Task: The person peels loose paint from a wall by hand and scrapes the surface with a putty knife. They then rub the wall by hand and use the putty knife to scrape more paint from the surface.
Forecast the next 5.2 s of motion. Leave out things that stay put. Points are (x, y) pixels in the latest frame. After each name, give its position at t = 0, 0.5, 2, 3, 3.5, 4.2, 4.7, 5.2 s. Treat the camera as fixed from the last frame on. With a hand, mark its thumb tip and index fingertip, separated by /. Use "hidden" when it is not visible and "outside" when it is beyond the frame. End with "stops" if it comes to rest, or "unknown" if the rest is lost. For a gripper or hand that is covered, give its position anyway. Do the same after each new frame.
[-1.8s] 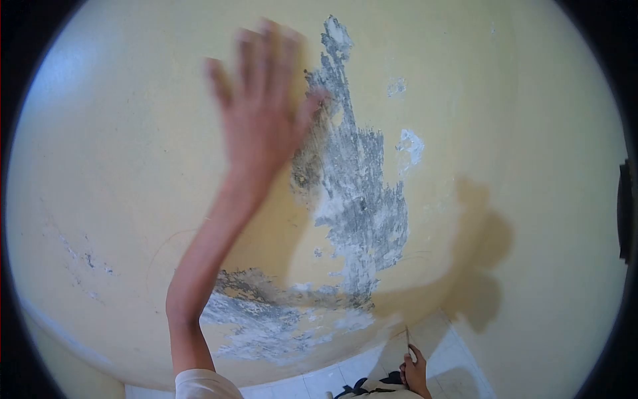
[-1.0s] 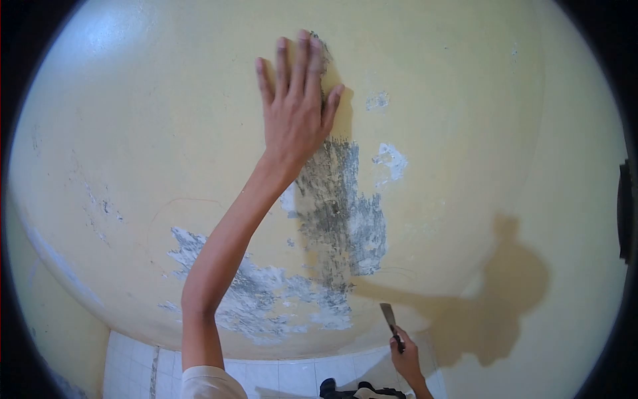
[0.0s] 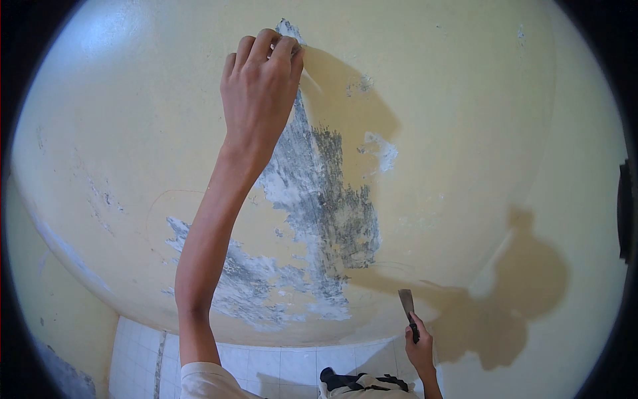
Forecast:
metal putty knife with black handle: (410, 314) (412, 315) (415, 312) (400, 309) (405, 297) (412, 293) stops
left hand: (299, 52)/(290, 45) (296, 48)/(289, 39) (336, 105)/(331, 80) (297, 60)/(291, 61) (311, 61)/(292, 64) (315, 65)/(299, 58) (316, 59)/(301, 57) (321, 89)/(311, 87)
right hand: (409, 328)/(413, 313) (412, 328)/(416, 313) (413, 325)/(418, 311) (400, 323)/(403, 308) (412, 308)/(407, 294) (421, 302)/(414, 290) stops

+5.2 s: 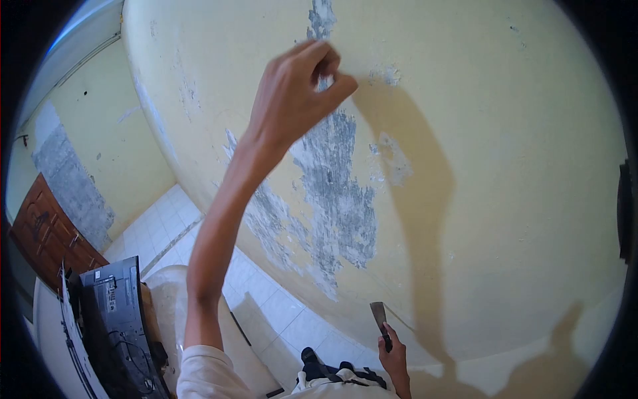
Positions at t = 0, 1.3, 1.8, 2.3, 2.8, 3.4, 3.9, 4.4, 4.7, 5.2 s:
metal putty knife with black handle: (382, 325) (388, 329) (387, 329) (386, 331) (357, 301) (287, 127) (261, 119) (260, 124) (261, 131) (255, 136)
left hand: (335, 69)/(325, 65) (325, 42)/(326, 30) (333, 35)/(325, 28) (340, 54)/(315, 24) (289, 211)/(293, 192) (245, 193)/(226, 161) (252, 194)/(230, 163) unknown
right hand: (380, 339)/(386, 324) (385, 342)/(392, 328) (386, 342)/(392, 328) (383, 344)/(390, 329) (354, 322)/(362, 303) (284, 170)/(276, 136) (256, 153)/(257, 121) (253, 152)/(259, 126) (253, 158)/(260, 135) (246, 164)/(253, 142)

